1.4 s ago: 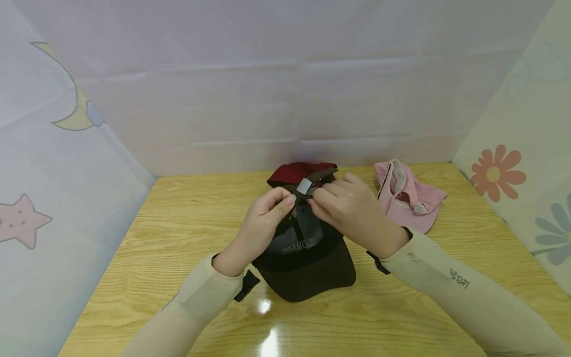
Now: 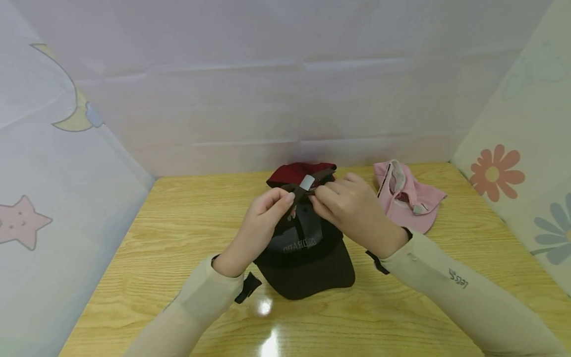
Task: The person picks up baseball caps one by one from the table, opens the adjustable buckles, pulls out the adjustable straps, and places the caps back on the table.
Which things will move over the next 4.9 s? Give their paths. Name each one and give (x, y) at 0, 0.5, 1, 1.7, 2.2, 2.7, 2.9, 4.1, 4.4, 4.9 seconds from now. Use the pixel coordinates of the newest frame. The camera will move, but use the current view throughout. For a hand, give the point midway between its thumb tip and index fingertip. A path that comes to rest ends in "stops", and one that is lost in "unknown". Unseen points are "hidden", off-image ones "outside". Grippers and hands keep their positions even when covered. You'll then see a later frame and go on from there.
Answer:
right hand: (323, 199) (324, 199) (324, 199) (326, 199) (327, 200) (328, 198) (328, 196) (331, 193) stops

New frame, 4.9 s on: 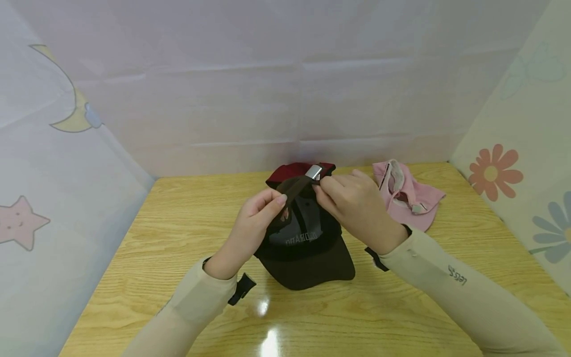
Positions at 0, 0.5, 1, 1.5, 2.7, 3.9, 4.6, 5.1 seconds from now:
left hand: (291, 206) (289, 206) (289, 207) (288, 207) (285, 209) (279, 202) (272, 213) (269, 217)

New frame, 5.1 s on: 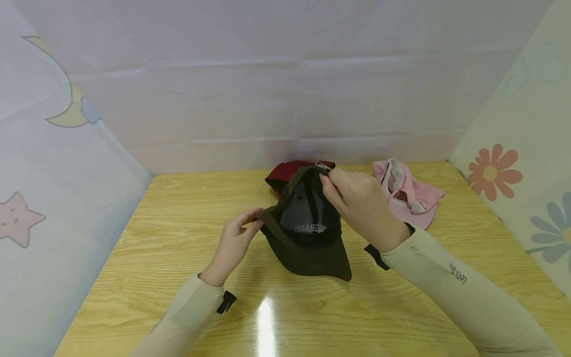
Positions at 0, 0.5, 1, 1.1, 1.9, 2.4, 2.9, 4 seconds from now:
dark brown baseball cap: (305, 223) (304, 223) (304, 223) (304, 223) (295, 217) (289, 209) (289, 205) (286, 203)
left hand: (268, 216) (267, 219) (273, 227) (273, 229) (261, 221) (256, 213) (252, 211) (245, 210)
right hand: (338, 186) (337, 188) (337, 189) (336, 189) (329, 200) (326, 213) (334, 218) (351, 217)

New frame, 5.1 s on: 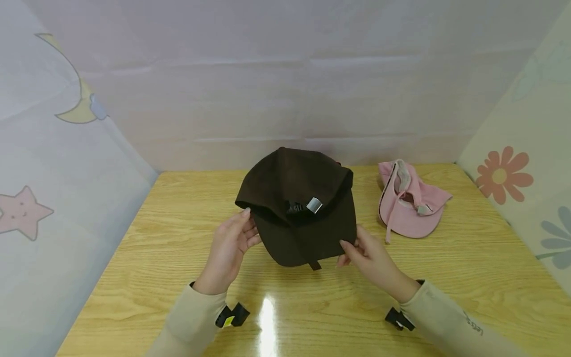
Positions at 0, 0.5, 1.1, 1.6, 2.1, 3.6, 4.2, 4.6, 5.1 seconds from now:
dark brown baseball cap: (297, 206) (297, 208) (296, 208) (294, 209) (283, 209) (246, 211) (238, 212) stops
left hand: (261, 214) (269, 223) (285, 241) (288, 250) (277, 247) (242, 235) (235, 231) (232, 231) (229, 228)

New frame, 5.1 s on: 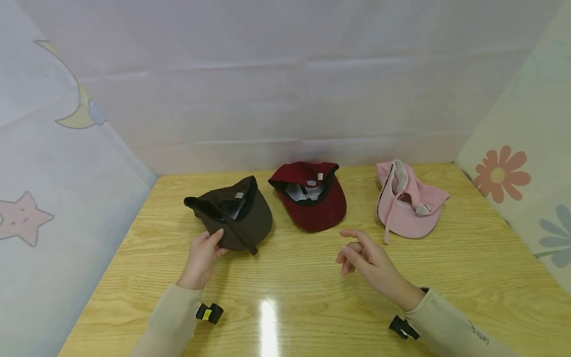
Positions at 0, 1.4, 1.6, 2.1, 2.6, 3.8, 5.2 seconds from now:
left hand: (227, 230) (214, 226) (218, 226) (224, 227) (227, 230) unknown
right hand: (349, 241) (350, 235) (352, 233) (355, 225) (359, 216) (354, 211) (338, 214)

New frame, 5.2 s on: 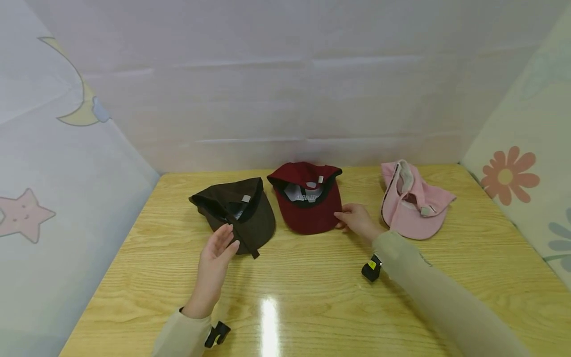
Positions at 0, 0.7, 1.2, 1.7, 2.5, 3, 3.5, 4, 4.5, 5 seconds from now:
dark red baseball cap: (307, 197) (318, 199) (322, 202) (319, 206) (314, 210) (313, 211) (310, 212) stops
left hand: (238, 235) (242, 234) (246, 234) (252, 233) (257, 224) (259, 216) (263, 214) (262, 208) (262, 204) (268, 199)
right hand: (341, 214) (356, 216) (365, 223) (367, 229) (363, 232) (363, 234) stops

